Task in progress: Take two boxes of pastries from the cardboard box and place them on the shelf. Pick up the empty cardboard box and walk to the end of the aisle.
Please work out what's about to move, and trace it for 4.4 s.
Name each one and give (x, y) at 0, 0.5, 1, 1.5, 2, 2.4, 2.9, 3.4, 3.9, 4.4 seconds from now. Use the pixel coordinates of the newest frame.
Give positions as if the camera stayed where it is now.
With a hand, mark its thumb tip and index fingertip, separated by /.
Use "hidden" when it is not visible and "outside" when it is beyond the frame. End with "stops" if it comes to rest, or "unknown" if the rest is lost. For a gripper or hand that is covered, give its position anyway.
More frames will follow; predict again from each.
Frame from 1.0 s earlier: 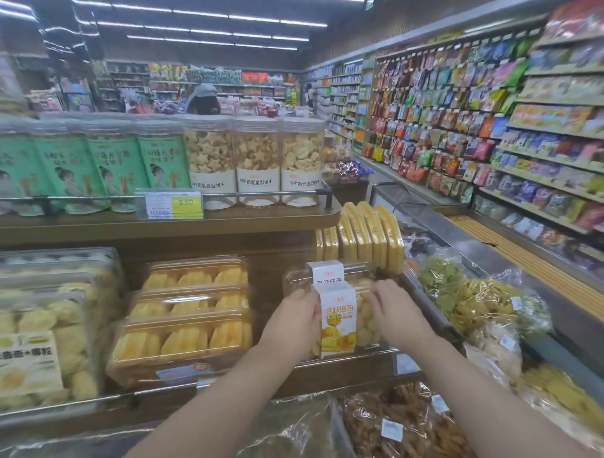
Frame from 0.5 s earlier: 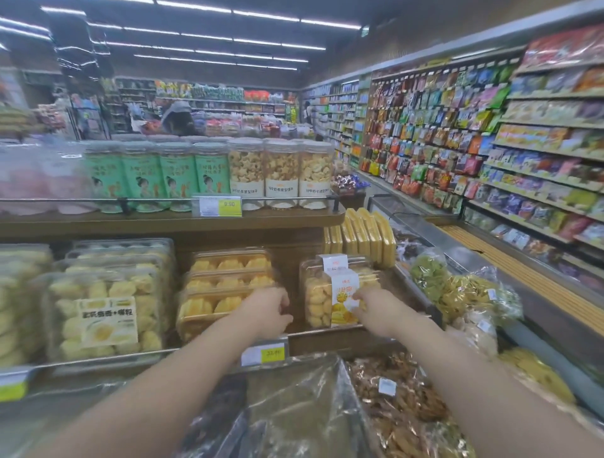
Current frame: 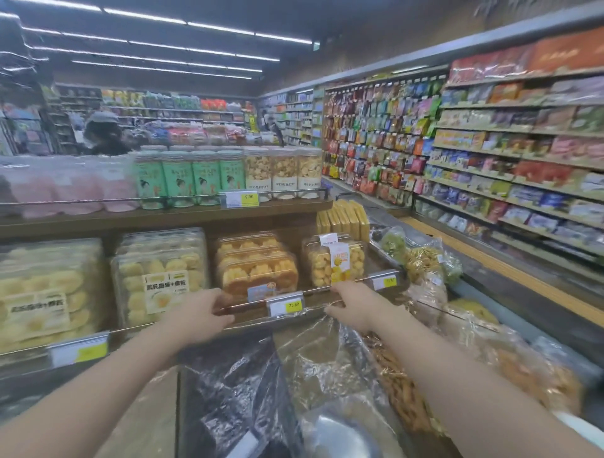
left hand: (233, 315)/(228, 302) (66, 417)/(73, 384) outside outside outside unknown
right hand: (325, 306)/(335, 287) (217, 389)/(240, 346) outside/(112, 390) outside/(91, 421) unknown

